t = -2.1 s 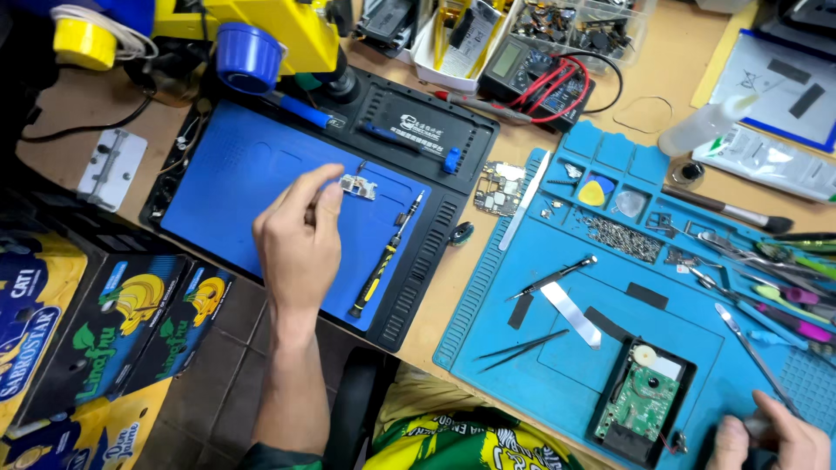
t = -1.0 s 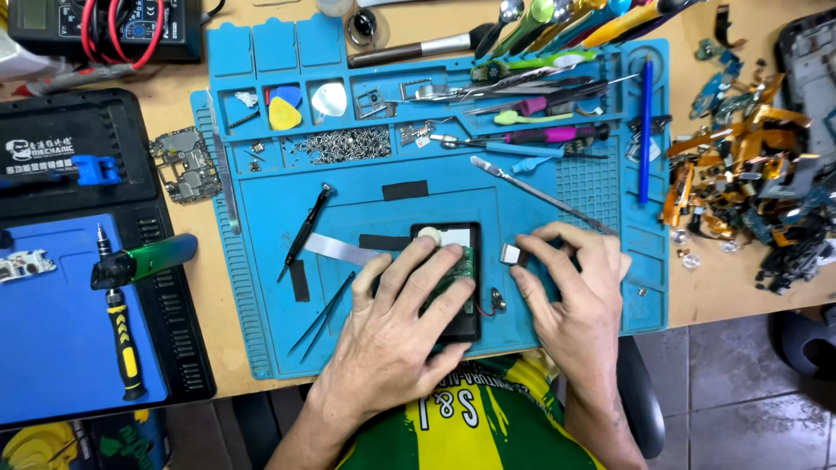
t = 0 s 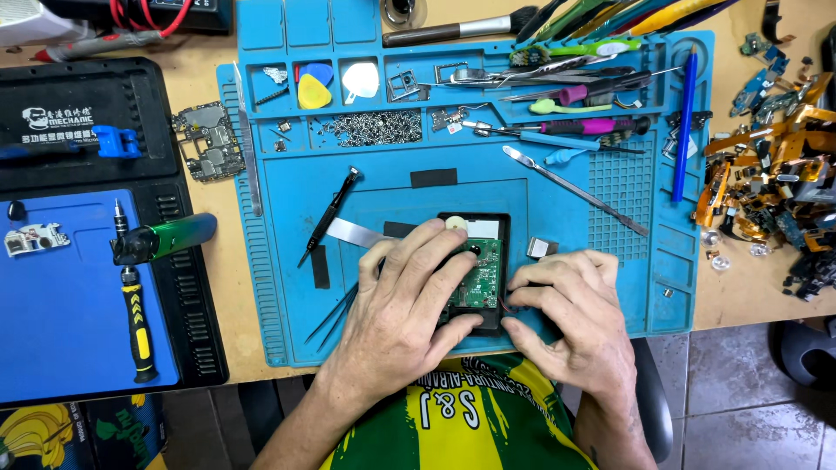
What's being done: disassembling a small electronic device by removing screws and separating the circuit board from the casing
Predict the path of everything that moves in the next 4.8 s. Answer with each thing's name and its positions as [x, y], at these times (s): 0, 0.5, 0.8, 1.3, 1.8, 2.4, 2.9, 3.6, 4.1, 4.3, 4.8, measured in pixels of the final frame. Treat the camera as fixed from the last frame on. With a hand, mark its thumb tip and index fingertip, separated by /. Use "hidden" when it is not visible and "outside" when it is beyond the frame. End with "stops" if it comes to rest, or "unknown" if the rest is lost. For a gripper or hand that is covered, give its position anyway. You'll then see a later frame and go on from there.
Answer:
small blue plastic clip: [118, 141] [118, 141] [118, 141] [118, 141] [118, 141] [118, 141] [118, 141] [118, 141] [121, 155] [122, 151] [110, 157]
left hand: [483, 317]/[468, 262] [402, 305]/[386, 289] [321, 303]/[319, 302] [344, 271]/[336, 269] [509, 337]/[484, 284] [507, 345]/[507, 279] [507, 354]/[499, 284] outside/[21, 373] [106, 159]/[98, 158] [67, 147]/[95, 155] [18, 186]/[99, 138]
right hand: [503, 315]/[514, 304] [509, 320]/[519, 307] [511, 463]/[500, 427] [475, 469]/outside [566, 306]/[564, 290] [560, 288]/[559, 274] [587, 248]/[583, 237] [563, 205]/[581, 150] [565, 213]/[575, 167] [563, 213]/[574, 166] [568, 209]/[576, 164]

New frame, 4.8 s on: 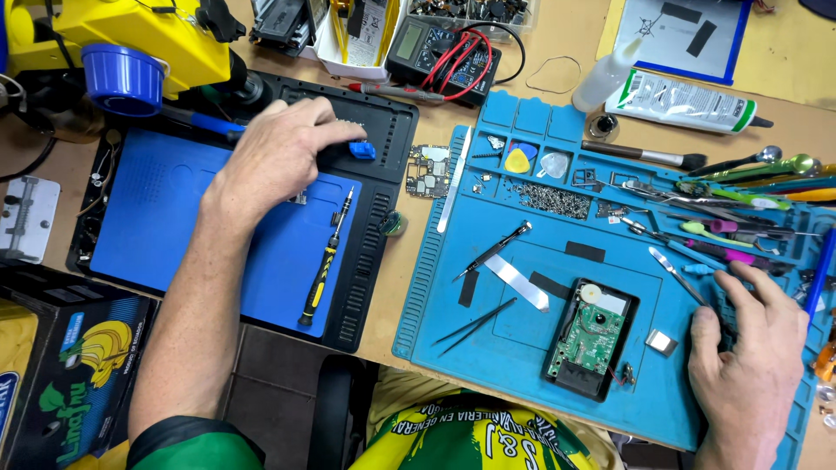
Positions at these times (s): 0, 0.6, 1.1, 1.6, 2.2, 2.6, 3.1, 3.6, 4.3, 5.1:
black device casing with green circuit board: [590, 338] [590, 338] [598, 330] [596, 336] [602, 337] [604, 335] stops
black-handled screwdriver: hidden [669, 411] outside [823, 340] [783, 316] [771, 318] [741, 323] [721, 317] [736, 292] [690, 284]
left hand: [301, 149]/[364, 136] [613, 400]/[618, 425] [656, 362]/[655, 356] [638, 382]/[627, 334] [633, 373]/[623, 330] [632, 375]/[623, 330] [630, 372]/[621, 331] [632, 372]/[623, 330] [640, 383]/[631, 344] [643, 382]/[632, 347]
right hand: [706, 306]/[723, 271] outside/[616, 387] [757, 433]/[742, 399] [754, 368]/[803, 346] [749, 362]/[798, 344] [746, 360]/[793, 344] [725, 366]/[750, 350] [713, 337]/[733, 339] [733, 314]/[766, 336] [688, 304]/[708, 300]

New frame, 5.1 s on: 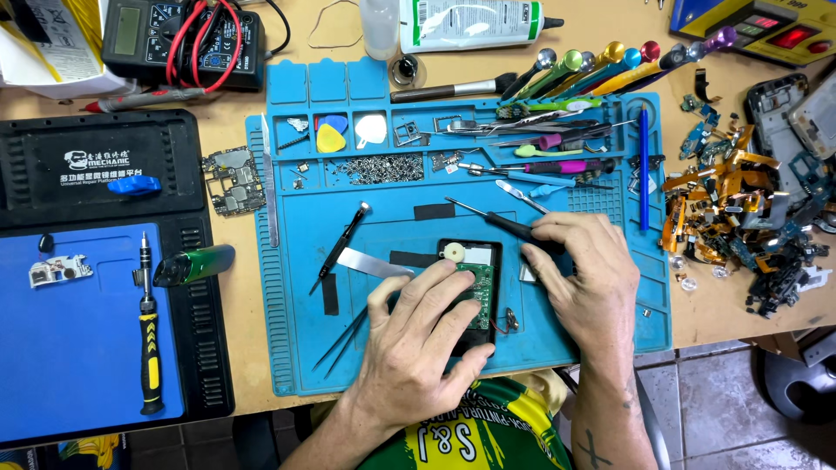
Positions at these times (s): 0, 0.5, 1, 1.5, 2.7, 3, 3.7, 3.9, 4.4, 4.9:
yellow and black screwdriver: [149, 336] [149, 336] [149, 336] [149, 336] [338, 418] [403, 368] [409, 355] [410, 353] [445, 307] [470, 294]
left hand: [494, 342]/[474, 312] [480, 345]/[471, 334] [448, 402]/[438, 397] [308, 422]/[304, 451] [357, 422]/[335, 412] [428, 362]/[409, 346] [449, 346]/[420, 345] [449, 337]/[424, 336] [493, 290]/[455, 279] [517, 263]/[507, 248]
right hand: [521, 242]/[534, 233] [540, 241]/[541, 238] [546, 244]/[544, 245] [536, 247]/[536, 248] [491, 325]/[504, 269] [474, 370]/[488, 258] [473, 335]/[505, 256] [474, 336]/[499, 257] [472, 335]/[502, 254] [520, 293]/[502, 286]

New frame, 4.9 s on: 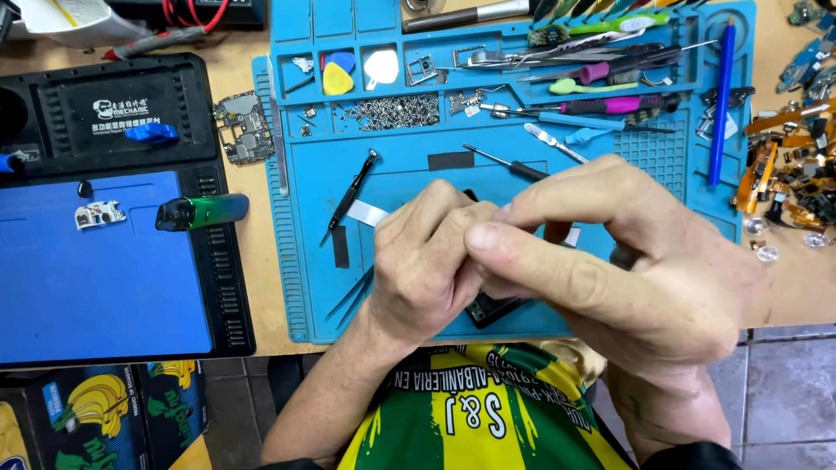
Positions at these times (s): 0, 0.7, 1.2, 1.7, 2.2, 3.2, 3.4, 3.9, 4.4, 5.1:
yellow and black screwdriver: [452, 266] [493, 246] hidden hidden hidden [359, 232] [355, 231] [303, 310] [308, 339] [307, 338]
left hand: [505, 233]/[502, 214] [493, 240]/[475, 244] [477, 230]/[482, 245] [493, 253]/[478, 238] [492, 261]/[497, 194] [409, 260]/[400, 228] [360, 265]/[356, 229] [313, 317]/[305, 293] [324, 330]/[312, 321] [318, 334]/[305, 320]
right hand: [502, 268]/[486, 258] [523, 255]/[485, 255] [558, 262]/[500, 289] [503, 334]/[467, 282] [525, 292]/[476, 277] [511, 233]/[505, 171] [470, 272]/[471, 235] [489, 228]/[481, 220] [514, 219]/[542, 264] [497, 190]/[494, 193]

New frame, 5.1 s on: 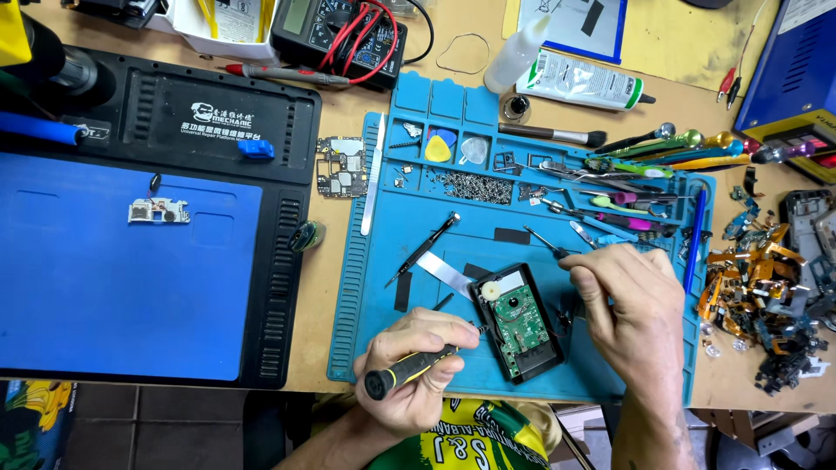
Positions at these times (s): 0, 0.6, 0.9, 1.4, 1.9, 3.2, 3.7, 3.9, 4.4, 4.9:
black device casing with green circuit board: [517, 322] [517, 322] [517, 322] [517, 322] [517, 322] [548, 287] [556, 304] [528, 296] [508, 311] [532, 331]
yellow and black screwdriver: [418, 364] [427, 393] [425, 394] [418, 379] [475, 379] hidden hidden hidden [450, 295] [475, 301]
left hand: [455, 359]/[438, 346] [462, 383]/[446, 368] [466, 384]/[452, 368] [457, 371]/[439, 359] [509, 377]/[492, 359] unknown
right hand: [574, 263]/[565, 265] [413, 170]/[409, 166] [446, 172]/[435, 165] [577, 310]/[577, 300] [592, 331]/[589, 330] [558, 332]/[537, 294] [555, 340]/[544, 302] [514, 329]/[527, 297] [506, 355]/[510, 300] [542, 364]/[552, 289]

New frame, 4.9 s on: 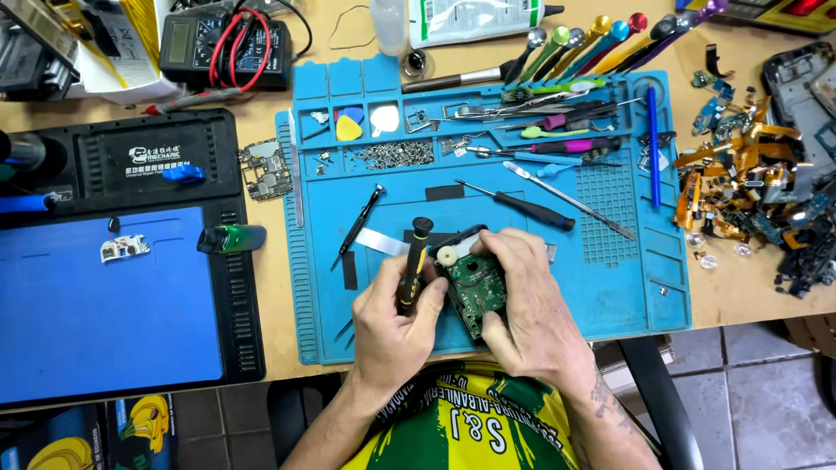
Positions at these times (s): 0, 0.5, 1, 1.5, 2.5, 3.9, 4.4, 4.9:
black device casing with green circuit board: [475, 285] [466, 273] [450, 265] [452, 280] [467, 278] [472, 268] stops
yellow and black screwdriver: [414, 268] [413, 263] [418, 259] [419, 262] [418, 264] [481, 351] stops
left hand: [441, 283]/[430, 268] [431, 278]/[427, 268] [426, 272]/[423, 261] [424, 272]/[426, 262] [428, 271]/[431, 268] [473, 342]/[472, 329] [472, 336]/[470, 329] [466, 333]/[469, 333]
right hand: [494, 315]/[480, 238] [455, 280]/[462, 260] [447, 275]/[459, 275] [459, 255]/[465, 262] [510, 267]/[507, 250] [492, 299]/[489, 238] [485, 301]/[488, 244] [485, 303]/[490, 239]

